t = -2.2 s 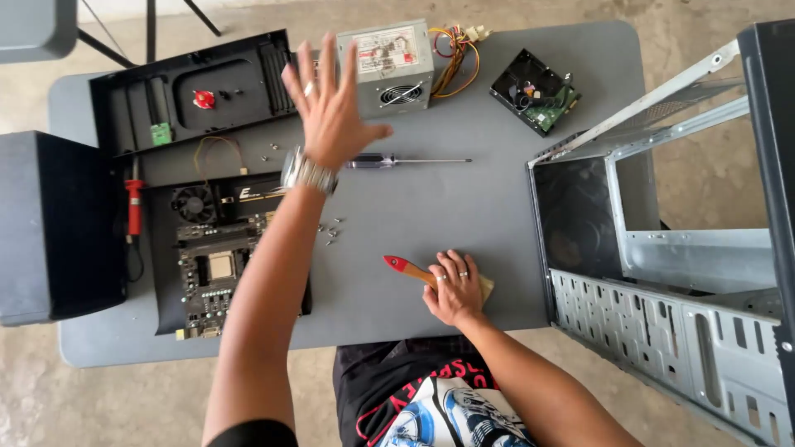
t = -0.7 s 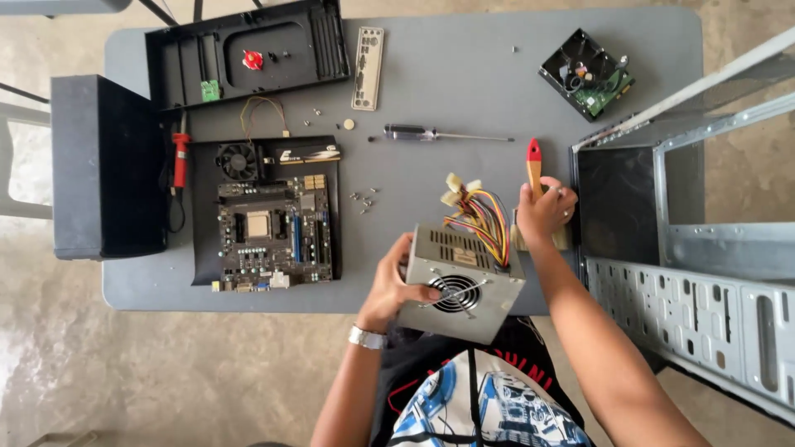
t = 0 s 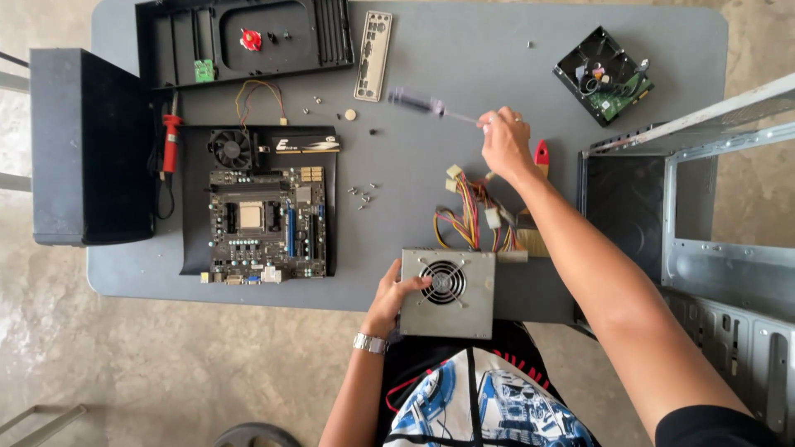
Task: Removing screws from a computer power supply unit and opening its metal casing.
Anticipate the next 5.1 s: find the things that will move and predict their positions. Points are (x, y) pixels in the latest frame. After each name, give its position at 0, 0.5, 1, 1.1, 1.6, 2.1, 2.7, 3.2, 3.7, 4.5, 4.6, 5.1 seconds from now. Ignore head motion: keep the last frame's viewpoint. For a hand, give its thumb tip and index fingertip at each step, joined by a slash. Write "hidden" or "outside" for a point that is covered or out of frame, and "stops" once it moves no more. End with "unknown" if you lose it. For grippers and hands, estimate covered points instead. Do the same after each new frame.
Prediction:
screwdriver with clear purple handle: (435, 108) (606, 207) (598, 221) (610, 225) (615, 288) (610, 291) (603, 292) (542, 257) (543, 309) (557, 314) (546, 300) (550, 315)
left hand: (422, 282)/(404, 264) (431, 270)/(405, 255) (433, 271)/(404, 242) (441, 258)/(424, 237) (491, 215)/(475, 223) (484, 218)/(455, 237) (463, 248)/(457, 249) (498, 263)/(496, 250) (503, 260)/(498, 254) (499, 262)/(496, 255) (497, 262)/(495, 255) (496, 262)/(499, 249)
right hand: (485, 129)/(481, 126) (520, 210)/(522, 233) (527, 230)/(530, 251) (539, 225)/(540, 248) (544, 248)/(545, 280) (544, 247)/(529, 280) (541, 244)/(527, 277) (490, 238)/(481, 232) (526, 304)/(572, 254) (536, 293)/(546, 265) (528, 272)/(549, 245) (607, 295)/(562, 254)

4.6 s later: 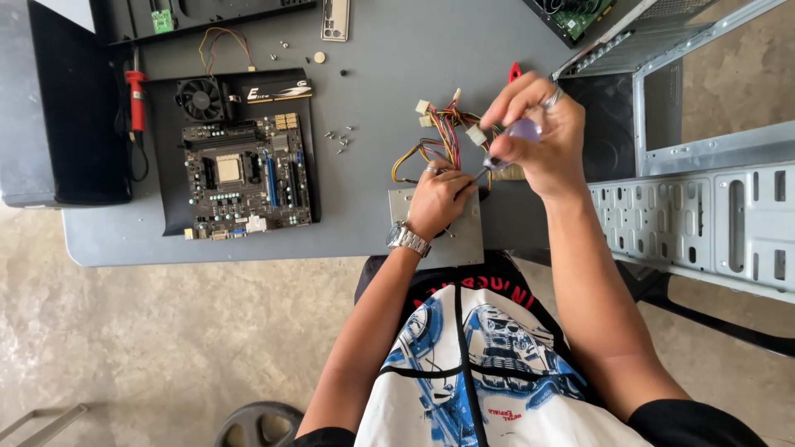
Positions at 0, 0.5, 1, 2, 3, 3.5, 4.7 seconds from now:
screwdriver with clear purple handle: (509, 145) (514, 157) (499, 159) (500, 154) (513, 168) (512, 159) (583, 160)
left hand: (475, 185)/(473, 179) (475, 186)/(477, 173) (480, 181)/(483, 173) (486, 183)/(477, 183) (498, 184)/(482, 171) (497, 191)/(486, 162) (417, 171)/(417, 169)
right hand: (495, 141)/(515, 121) (570, 149)/(528, 130) (527, 155)/(505, 106) (498, 167)/(501, 117) (474, 177)/(501, 115) (475, 164)/(492, 131) (586, 127)/(587, 140)

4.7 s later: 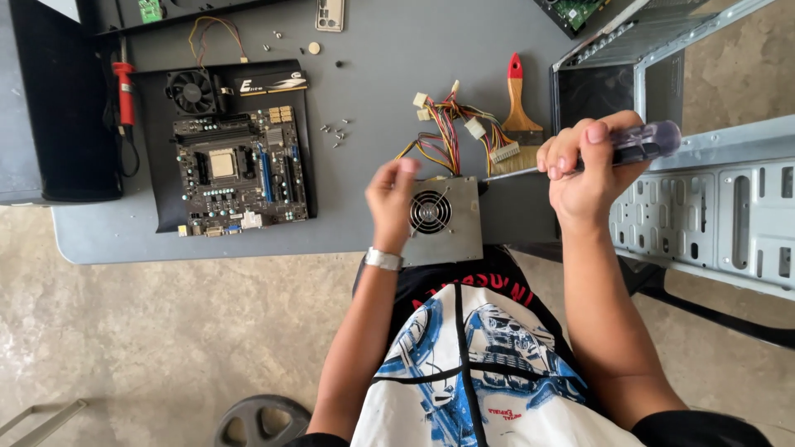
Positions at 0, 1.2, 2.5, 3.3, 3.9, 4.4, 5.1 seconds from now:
screwdriver with clear purple handle: (584, 158) (491, 189) (485, 177) (492, 179) (496, 186) (496, 189) (472, 195)
left hand: (414, 168)/(415, 166) (443, 206)/(445, 185) (470, 188)/(454, 192) (471, 187)/(465, 185) (476, 188)/(452, 194) (481, 191)/(460, 195) (460, 190)/(437, 198)
right hand: (588, 124)/(588, 138) (485, 226)/(473, 205) (486, 140)/(483, 164) (507, 137)/(501, 160) (519, 180)/(501, 154) (533, 179)/(503, 154) (467, 210)/(486, 176)

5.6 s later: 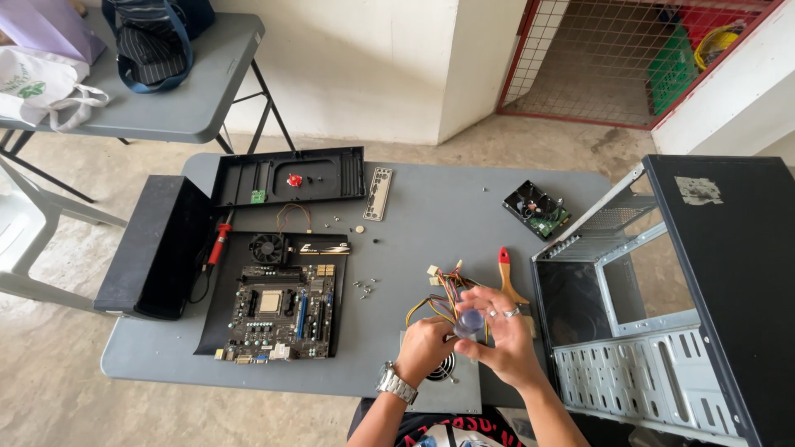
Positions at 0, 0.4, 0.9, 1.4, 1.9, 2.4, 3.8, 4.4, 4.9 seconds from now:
screwdriver with clear purple handle: (466, 324) (474, 327) (481, 328) (486, 322) (517, 305) (473, 307) (442, 314) (432, 311) (429, 310)
left hand: (454, 338)/(442, 344) (455, 344)/(446, 350) (467, 348)/(453, 336) (457, 343)/(450, 344) (412, 343)/(414, 347) (378, 358)/(387, 356) (415, 343)/(424, 317) (418, 336)/(402, 343) (415, 335)/(408, 345)
right hand: (460, 345)/(475, 293) (468, 340)/(482, 301) (456, 331)/(465, 316) (473, 331)/(479, 313) (550, 296)/(525, 291) (488, 291)/(473, 299) (449, 333)/(445, 337) (410, 303)/(418, 324) (432, 326)/(416, 333)

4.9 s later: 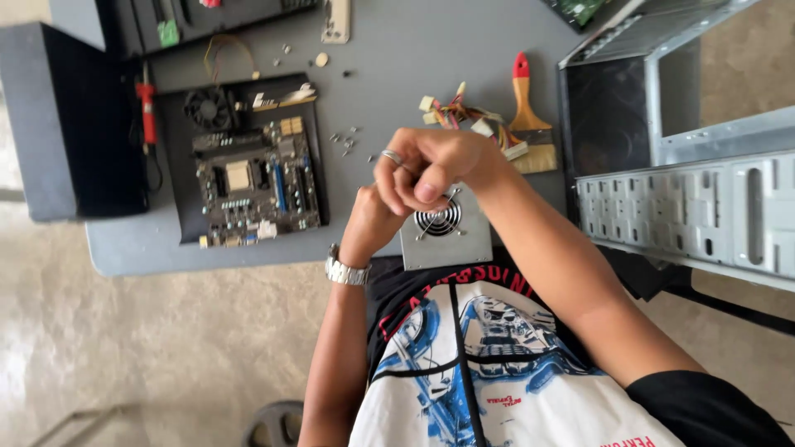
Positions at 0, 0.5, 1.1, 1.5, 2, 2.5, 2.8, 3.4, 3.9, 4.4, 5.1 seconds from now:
screwdriver with clear purple handle: (416, 176) (415, 172) (433, 162) (459, 150) (465, 143) (453, 139) (424, 152) (419, 174) (417, 161) (409, 157) (412, 172)
left hand: (409, 195)/(403, 208) (429, 185)/(407, 183) (432, 198)/(413, 187) (420, 194)/(417, 190) (401, 186)/(394, 188) (364, 180)/(363, 179) (392, 187)/(399, 170) (416, 185)/(417, 179) (430, 181)/(403, 185) (418, 179)/(403, 185) (416, 183)/(405, 175)
right hand: (422, 201)/(403, 209) (412, 200)/(403, 147) (409, 191)/(408, 154) (440, 150)/(457, 128) (451, 116)/(463, 124) (438, 118)/(448, 126) (441, 175)/(413, 170) (408, 147)/(414, 163) (449, 118)/(422, 124) (412, 165)/(395, 120) (389, 200)/(393, 153)

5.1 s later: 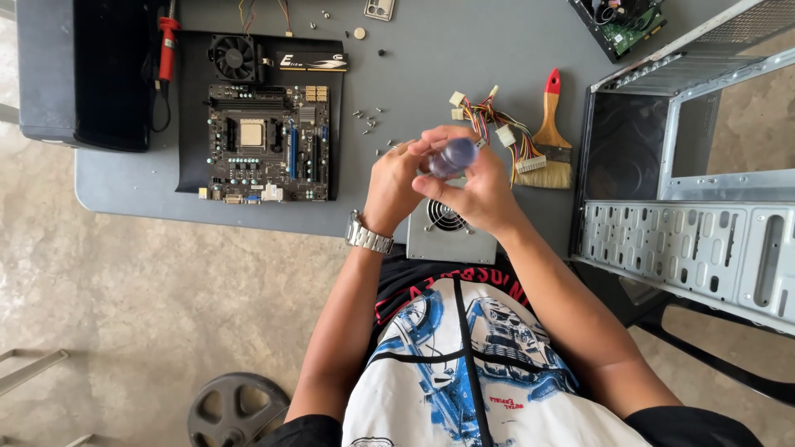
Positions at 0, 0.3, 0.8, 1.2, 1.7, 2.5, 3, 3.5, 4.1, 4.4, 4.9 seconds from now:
screwdriver with clear purple handle: (446, 159) (453, 157) (425, 143) (459, 138) (475, 146) (511, 175) (495, 145) (465, 148) (442, 134) (450, 133) (463, 142)
left hand: (437, 174)/(428, 164) (431, 177)/(429, 158) (429, 176)/(423, 176) (438, 177)/(427, 169) (427, 183)/(426, 175) (424, 179)/(421, 172) (418, 185)/(420, 169) (419, 186)/(423, 172) (430, 176)/(419, 175) (434, 179)/(431, 168) (426, 191)/(425, 170)
right hand: (418, 183)/(430, 136) (415, 177)/(433, 132) (418, 174)/(428, 142) (431, 162)/(438, 142) (444, 161)/(444, 156) (471, 177)/(474, 173) (460, 155)/(462, 154) (436, 160)/(442, 156) (422, 163)/(420, 147) (426, 158)/(428, 156) (436, 159)/(440, 135)

